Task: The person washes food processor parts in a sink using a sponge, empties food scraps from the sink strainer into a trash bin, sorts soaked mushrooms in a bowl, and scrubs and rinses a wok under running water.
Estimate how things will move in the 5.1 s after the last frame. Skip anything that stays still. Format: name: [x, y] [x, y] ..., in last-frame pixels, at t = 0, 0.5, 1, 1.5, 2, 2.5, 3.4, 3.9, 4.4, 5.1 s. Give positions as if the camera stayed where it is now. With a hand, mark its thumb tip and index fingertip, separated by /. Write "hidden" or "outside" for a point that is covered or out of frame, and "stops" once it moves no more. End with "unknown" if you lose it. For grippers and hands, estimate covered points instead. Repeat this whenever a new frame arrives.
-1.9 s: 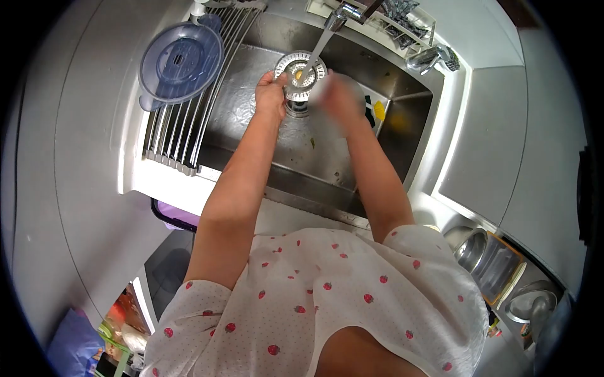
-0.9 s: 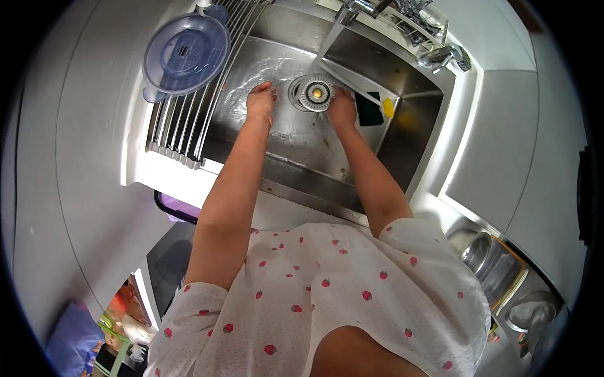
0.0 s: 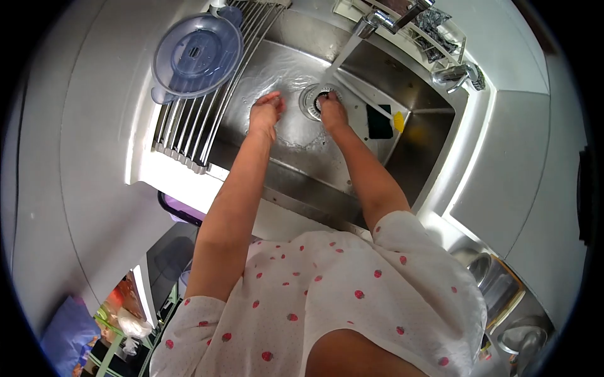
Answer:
long-handled brush with yellow head: [368, 101] [368, 101] [368, 101] [368, 101] [368, 101] [368, 101] [368, 101] [368, 101] [368, 101] [361, 123]
left hand: [278, 99]/[279, 94] [270, 99]/[273, 94] [310, 62]/[324, 65] [323, 38]/[344, 40] [327, 52]/[334, 55] [318, 117]/[326, 106] [275, 93]/[318, 90] [288, 129]/[329, 124] [290, 116]/[303, 113] [323, 111]/[331, 110]
right hand: [324, 104]/[322, 100] [318, 105]/[317, 103] [325, 62]/[316, 71] [303, 22]/[316, 9] outside [316, 115]/[316, 106] [341, 107]/[316, 105] [396, 132]/[351, 100] [343, 123]/[344, 120] [357, 118]/[357, 115]

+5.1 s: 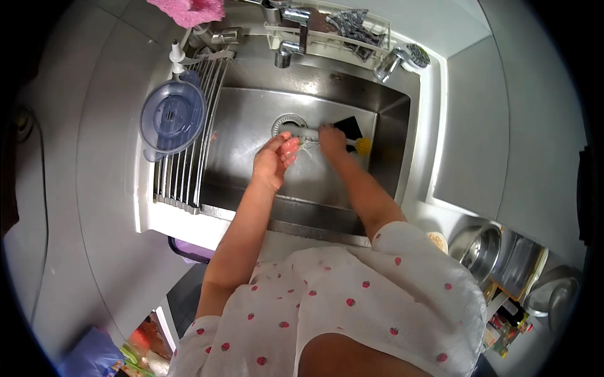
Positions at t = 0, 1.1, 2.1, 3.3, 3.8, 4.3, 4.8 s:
long-handled brush with yellow head: [328, 139] [374, 30] [366, 18] stops
dark green scouring sponge: [348, 130] [348, 130] [325, 113] [338, 19] stops
left hand: [281, 138]/[288, 135] [276, 141]/[286, 138] [272, 145]/[280, 141] [249, 117]/[265, 130] [252, 145]/[274, 142] [277, 182]/[282, 200] [360, 290]/[355, 299]
right hand: [325, 135]/[325, 133] [340, 13]/[338, 12] [320, 129]/[329, 119] [292, 108]/[297, 96] [278, 146]/[271, 145] [316, 288]/[321, 276] [361, 335]/[372, 328]

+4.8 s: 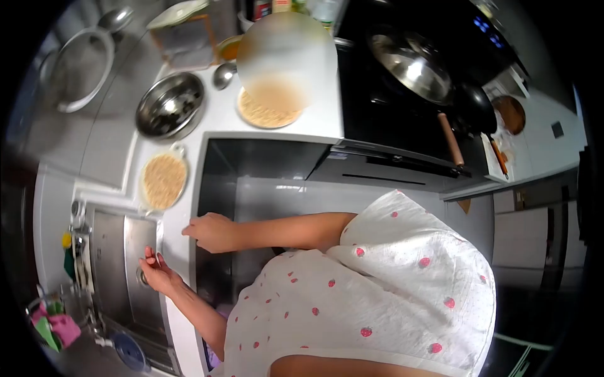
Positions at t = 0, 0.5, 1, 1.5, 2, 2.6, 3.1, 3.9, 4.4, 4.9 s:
left hand: [141, 260]/[150, 262] [259, 153]/[267, 163] [331, 149]/[337, 160] [383, 155]/[388, 165] [402, 157]/[406, 165] [413, 147]/[417, 152] [444, 139]/[443, 148] [393, 160]/[393, 155] [286, 136]/[285, 133] [259, 123]/[261, 120]
right hand: [202, 240]/[187, 232] [323, 159]/[321, 146] [381, 185]/[384, 172] [420, 185]/[419, 178] [440, 175]/[443, 163] [444, 170]/[447, 159] [447, 160]/[448, 153] [409, 170]/[403, 161] [331, 128]/[328, 116] [291, 112]/[292, 107]

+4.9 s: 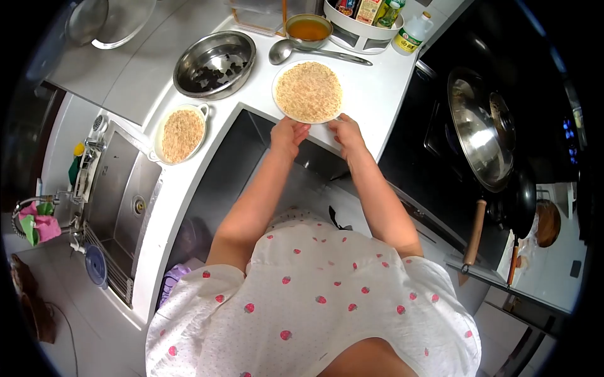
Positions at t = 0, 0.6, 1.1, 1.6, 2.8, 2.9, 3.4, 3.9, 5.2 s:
soaked black mushrooms: [216, 74] [216, 74] [216, 74] [216, 74] [186, 60] [190, 59] [203, 62] [188, 63] [195, 59]
left hand: [294, 120]/[299, 116] [289, 123]/[287, 118] [223, 109]/[227, 103] [201, 95]/[209, 92] [177, 75]/[185, 70] [179, 73]/[187, 69] [180, 72]/[188, 68] [179, 74]/[186, 69] [198, 62]/[198, 62]
right hand: [330, 123]/[336, 116] [315, 123]/[322, 116] [255, 87]/[252, 81] [227, 74]/[230, 61] [198, 56]/[198, 56] [201, 55]/[201, 56] [212, 59]/[215, 54] [203, 80]/[205, 80] [202, 61]/[199, 55]

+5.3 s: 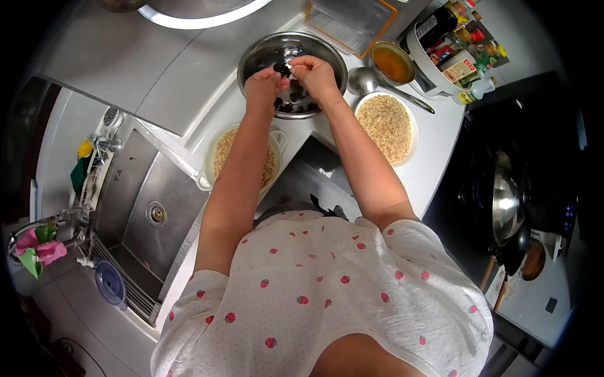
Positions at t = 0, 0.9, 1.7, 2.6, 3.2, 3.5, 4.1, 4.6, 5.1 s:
soaked black mushrooms: [282, 71] [288, 72] [289, 83] [289, 83] [298, 75] [296, 68] [289, 68] stops
left hand: [281, 72]/[279, 70] [279, 69]/[277, 68] [275, 72]/[274, 65] [271, 48]/[279, 42] [302, 77]/[299, 71] [286, 70]/[293, 65] [310, 73]/[318, 77] [294, 78]/[292, 71] [308, 92]/[307, 87]
right hand: [291, 71]/[289, 63] [296, 74]/[292, 68] [306, 77]/[307, 70] [304, 67]/[296, 74] [306, 83]/[309, 70] [338, 77]/[347, 55] [305, 72]/[293, 63] [314, 95]/[316, 91] [312, 97]/[314, 86]

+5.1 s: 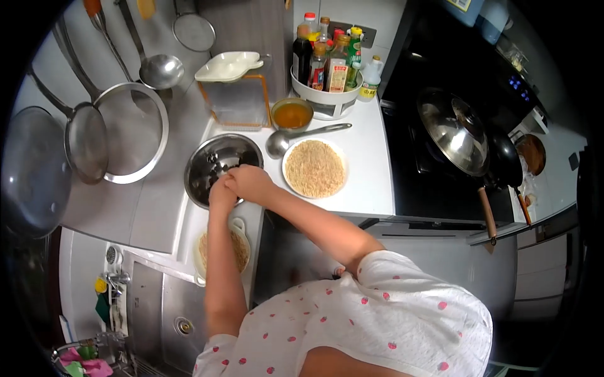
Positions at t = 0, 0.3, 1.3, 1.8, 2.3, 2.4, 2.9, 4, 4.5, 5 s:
left hand: [234, 181]/[233, 178] [219, 172]/[219, 163] [282, 177]/[284, 172] [435, 224]/[436, 224] [491, 248]/[491, 250] [498, 243]/[498, 247] [517, 224]/[516, 231] [527, 201]/[524, 200] [527, 207]/[525, 205] [531, 211]/[528, 209]
right hand: [232, 184]/[232, 175] [228, 172]/[224, 157] [299, 193]/[299, 190] [456, 249]/[453, 242] [504, 257]/[503, 250] [511, 256]/[510, 251] [523, 251]/[521, 248] [528, 211]/[527, 211] [530, 218]/[527, 217] [532, 223]/[529, 221]

